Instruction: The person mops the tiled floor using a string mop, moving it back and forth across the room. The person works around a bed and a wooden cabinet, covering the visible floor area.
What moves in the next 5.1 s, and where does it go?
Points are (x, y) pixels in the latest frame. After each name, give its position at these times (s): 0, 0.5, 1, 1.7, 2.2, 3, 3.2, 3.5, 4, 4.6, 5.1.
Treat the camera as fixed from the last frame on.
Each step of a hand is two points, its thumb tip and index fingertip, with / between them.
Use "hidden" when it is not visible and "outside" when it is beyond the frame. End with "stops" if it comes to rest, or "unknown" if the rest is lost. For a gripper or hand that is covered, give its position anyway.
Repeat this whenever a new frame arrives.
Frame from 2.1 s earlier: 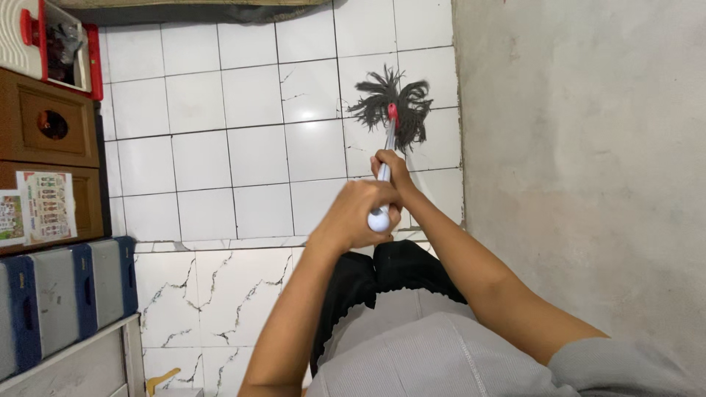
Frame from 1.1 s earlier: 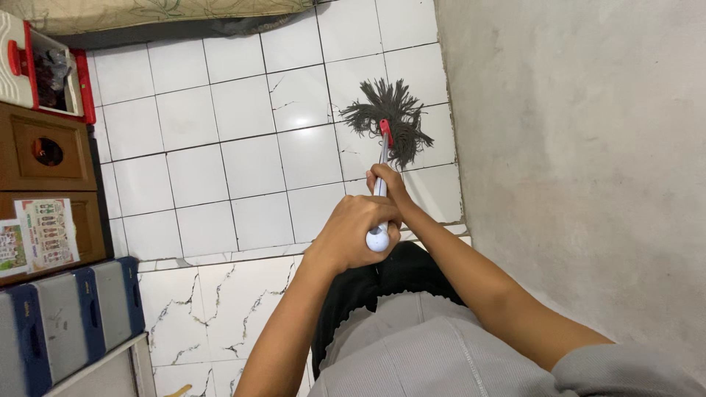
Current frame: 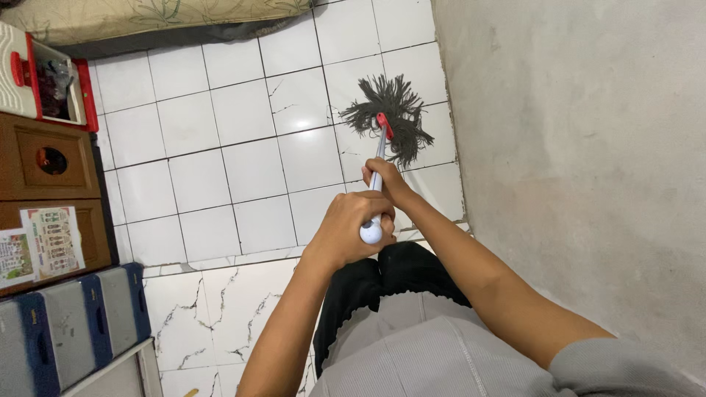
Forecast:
string mop with white handle: (382, 147) (380, 142) (378, 145) (385, 160) (404, 160) (407, 169) (436, 147) (434, 134) (373, 196) (259, 248) (319, 228)
left hand: (385, 229)/(386, 223) (388, 226)/(388, 218) (387, 228)/(386, 219) (368, 212)/(374, 213) (371, 204)/(379, 202) (399, 159)/(405, 166) (422, 185)/(429, 180) (442, 210)/(442, 206) (348, 214)/(355, 213) (244, 272)/(243, 271) (286, 297)/(292, 289)
right hand: (364, 174)/(375, 181) (370, 160)/(374, 171) (363, 168)/(370, 177) (358, 186)/(365, 183) (374, 185)/(378, 181) (398, 170)/(397, 170) (411, 156)/(411, 155) (419, 156)/(424, 160) (368, 195)/(373, 190) (250, 234)/(234, 234) (319, 229)/(325, 232)

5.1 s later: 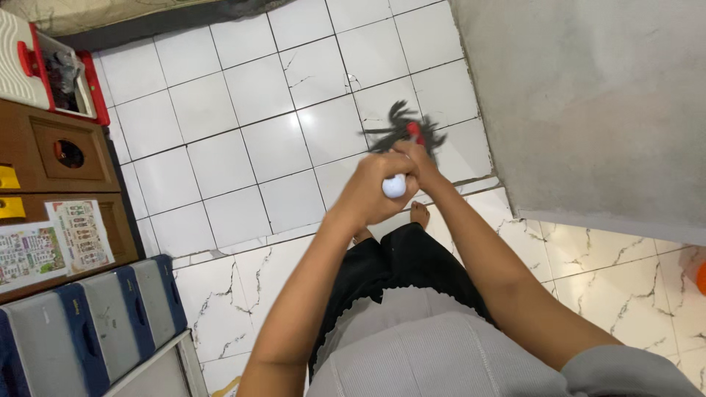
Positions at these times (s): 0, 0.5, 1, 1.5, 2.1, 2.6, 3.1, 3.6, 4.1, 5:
string mop with white handle: (410, 139) (381, 163) (379, 165) (435, 152) (372, 178) (386, 177) (415, 143) (307, 170) (401, 135) (393, 160)
left hand: (413, 185)/(415, 179) (356, 188)/(359, 185) (384, 182)/(377, 181) (414, 198)/(416, 197) (383, 191)/(381, 182) (403, 182)/(410, 174) (382, 181)/(388, 180) (377, 179)/(372, 176) (411, 168)/(420, 162) (405, 167)/(400, 167)
right hand: (390, 160)/(396, 163) (346, 177)/(351, 174) (362, 147)/(356, 157) (406, 166)/(415, 168) (364, 157)/(357, 159) (370, 165)/(360, 157) (382, 159)/(390, 160) (364, 146)/(355, 152) (382, 156)/(383, 154) (363, 165)/(350, 159)

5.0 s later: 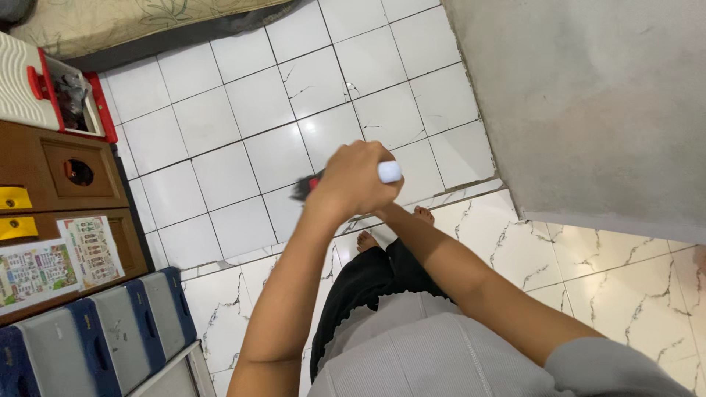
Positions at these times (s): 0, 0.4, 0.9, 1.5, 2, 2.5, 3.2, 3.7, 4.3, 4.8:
string mop with white handle: (386, 172) (390, 178) (459, 165) (343, 215) (472, 204) (515, 201) (391, 259) (483, 225) (427, 235) (376, 261)
left hand: (393, 181)/(389, 181) (401, 193)/(405, 186) (428, 207)/(436, 206) (425, 209)/(419, 210) (515, 224)/(519, 217) (505, 232)/(511, 224) (487, 242)/(478, 242) (513, 235)/(512, 232) (448, 222)/(441, 222) (475, 215)/(457, 219)
right hand: (359, 176)/(346, 170) (358, 176)/(347, 175) (426, 168)/(427, 176) (386, 188)/(370, 183) (432, 202)/(431, 197) (461, 202)/(456, 197) (382, 239)/(392, 234) (455, 222)/(449, 206) (398, 227)/(394, 217) (368, 230)/(369, 222)

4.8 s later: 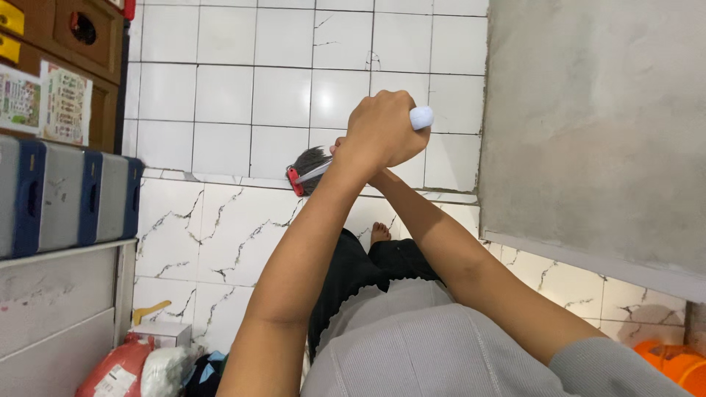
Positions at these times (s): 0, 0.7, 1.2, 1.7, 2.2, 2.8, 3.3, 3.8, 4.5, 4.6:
string mop with white handle: (322, 169) (447, 164) (410, 126) (336, 149) (476, 165) (415, 157) (430, 158) (496, 127) (505, 125) (500, 123)
left hand: (420, 126)/(404, 129) (452, 140)/(455, 151) (433, 130)/(423, 124) (428, 151)/(417, 154) (456, 185)/(465, 183) (433, 163)/(431, 159) (457, 159)/(461, 154) (491, 180)/(494, 182) (505, 178)/(509, 175) (499, 180)/(505, 177)
right hand: (329, 154)/(334, 150) (434, 171)/(437, 169) (362, 163)/(361, 138) (383, 134)/(366, 129) (436, 177)/(438, 172) (389, 146)/(381, 146) (398, 139)/(392, 142) (471, 137)/(469, 145) (469, 141)/(475, 148) (466, 145)/(474, 151)

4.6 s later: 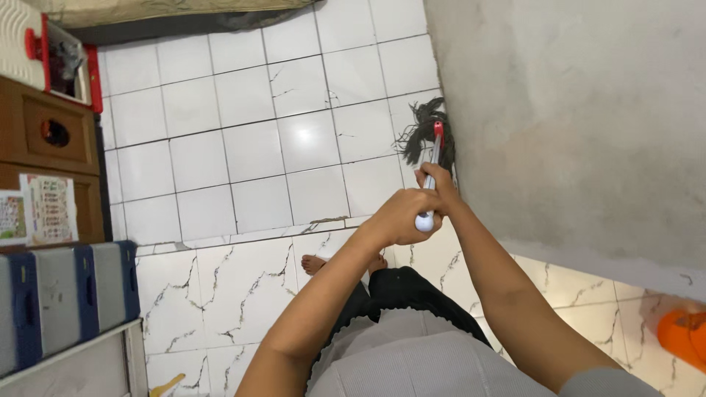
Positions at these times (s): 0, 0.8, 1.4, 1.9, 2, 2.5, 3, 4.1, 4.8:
string mop with white handle: (435, 157) (218, 163) (142, 140) (150, 45) (155, 27) outside outside outside outside
left hand: (435, 221)/(442, 216) (226, 195)/(227, 192) (113, 175)/(114, 170) (91, 77)/(96, 78) (96, 58)/(100, 60) outside outside outside outside
right hand: (417, 176)/(426, 180) (244, 179)/(246, 175) (171, 162)/(183, 163) (176, 89)/(182, 89) (183, 77)/(187, 76) (196, 23)/(202, 24) outside outside outside

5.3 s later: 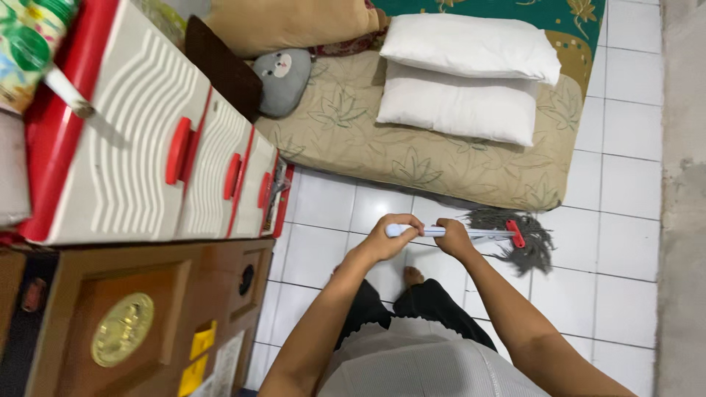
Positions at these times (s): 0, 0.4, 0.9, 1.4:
string mop with white handle: (472, 233) (294, 188) (264, 183) (402, 227)
left hand: (415, 230)/(419, 233) (261, 170)/(263, 181) (250, 189)/(254, 187) (340, 236)/(346, 239)
right hand: (434, 231)/(435, 228) (298, 190)/(298, 184) (254, 192)/(251, 176) (377, 229)/(385, 226)

